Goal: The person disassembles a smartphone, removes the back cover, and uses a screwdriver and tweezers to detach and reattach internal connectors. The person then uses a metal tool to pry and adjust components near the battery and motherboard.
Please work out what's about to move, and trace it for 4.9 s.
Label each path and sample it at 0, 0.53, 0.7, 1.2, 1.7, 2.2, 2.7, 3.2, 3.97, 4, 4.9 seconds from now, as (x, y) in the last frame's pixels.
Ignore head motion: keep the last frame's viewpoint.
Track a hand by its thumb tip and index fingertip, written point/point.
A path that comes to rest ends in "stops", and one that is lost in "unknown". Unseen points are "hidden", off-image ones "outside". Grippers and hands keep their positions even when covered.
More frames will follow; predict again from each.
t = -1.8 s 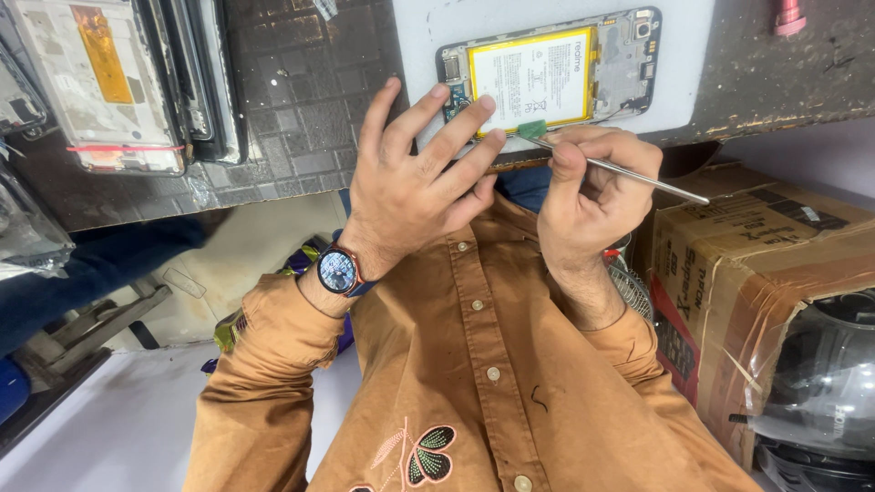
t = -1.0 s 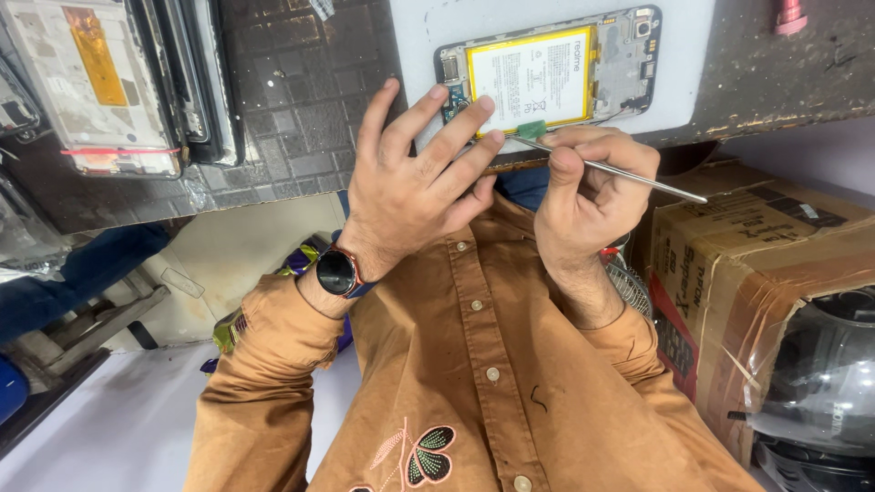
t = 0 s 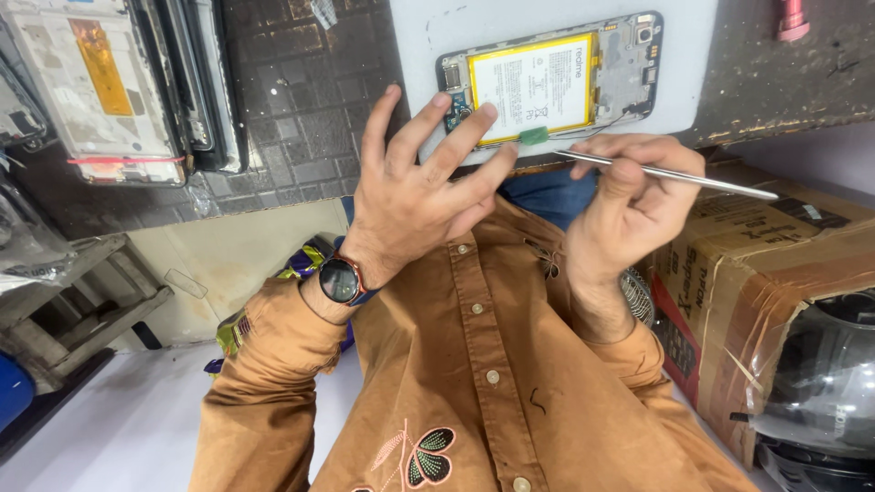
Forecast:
metal tweezers: (664, 174) (638, 173) (636, 172) (619, 160) (613, 157) (625, 141) (644, 126) (716, 162) (651, 159) (652, 158) (660, 153)
left hand: (484, 184)/(501, 154) (487, 191)/(510, 153) (488, 189)/(512, 150) (486, 181)/(515, 150) (483, 179)/(514, 149) (483, 181)/(512, 150) (492, 183)/(524, 149) stops
right hand: (621, 168)/(637, 151) (587, 169)/(617, 157) (585, 177)/(608, 164) (581, 138)/(598, 130) (594, 133)/(603, 128) (603, 132)/(616, 129) (626, 117)/(634, 121) (654, 159)/(664, 139) (596, 146)/(613, 138) (596, 146)/(614, 138) (602, 138)/(620, 135)

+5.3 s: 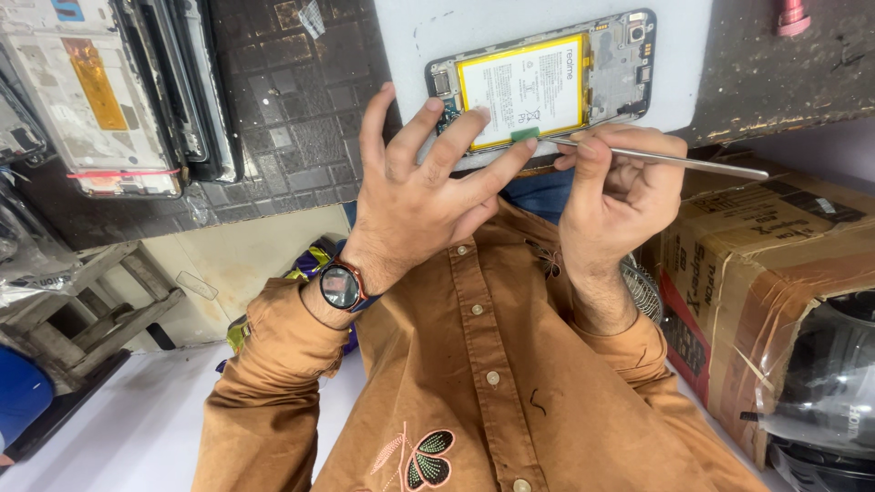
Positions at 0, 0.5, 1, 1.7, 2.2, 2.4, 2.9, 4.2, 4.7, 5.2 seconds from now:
metal tweezers: (655, 157) (652, 166) (643, 170) (632, 179) (640, 169) (638, 170) (636, 173) (674, 174) (685, 167) (680, 169)
left hand: (491, 190)/(520, 154) (495, 187)/(512, 155) (493, 184)/(513, 154) (490, 180)/(508, 150) (486, 178)/(501, 147) (487, 177)/(501, 149) (488, 184)/(494, 149) (499, 192)/(524, 156) (506, 188)/(548, 146) (506, 186)/(551, 149)
right hand: (591, 138)/(614, 134) (592, 153)/(617, 142) (583, 147)/(609, 142) (574, 153)/(600, 147) (573, 142)/(599, 143) (575, 147)/(600, 145) (569, 142)/(592, 143) (609, 143)/(632, 141) (625, 143)/(645, 140) (619, 144)/(641, 141)

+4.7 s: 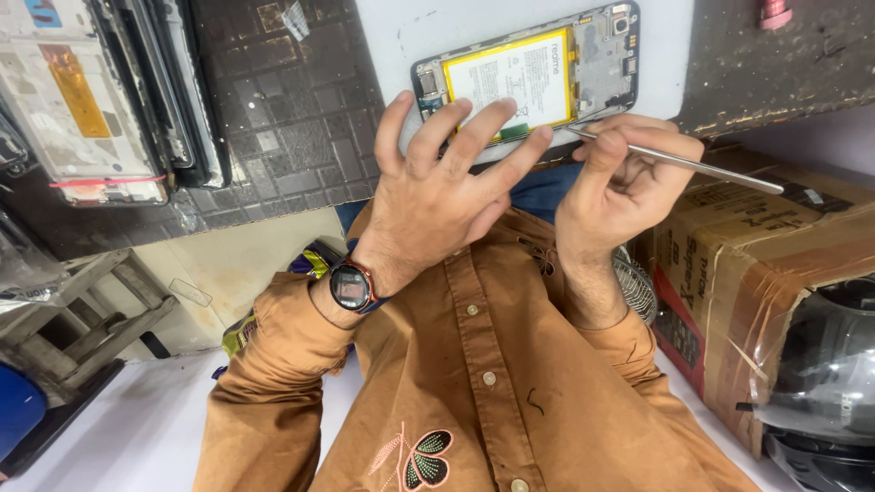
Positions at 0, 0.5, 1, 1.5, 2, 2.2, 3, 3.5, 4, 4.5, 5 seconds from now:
metal tweezers: (673, 159) (668, 161) (668, 166) (658, 178) (666, 171) (666, 174) (675, 171) (678, 169) (685, 169) (699, 160) (670, 168)
right hand: (613, 136)/(633, 133) (607, 137)/(629, 134) (610, 142)/(628, 138) (601, 145)/(624, 140) (611, 147)/(631, 141) (610, 144)/(631, 141) (622, 147)/(640, 139) (621, 144)/(639, 139) (629, 144)/(648, 137) (625, 133)/(643, 134) (610, 147)/(628, 139)

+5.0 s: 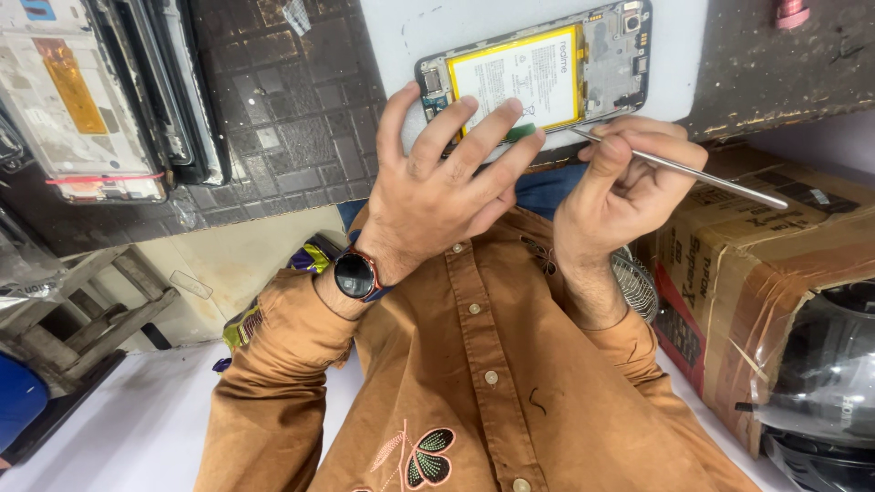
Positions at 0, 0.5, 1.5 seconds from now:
metal tweezers: (675, 167) (684, 154) (657, 152)
left hand: (506, 176)/(524, 139) (501, 171)/(519, 138) (498, 171)/(505, 124)
right hand: (614, 145)/(632, 136) (609, 129)/(631, 131) (581, 135)/(610, 127)

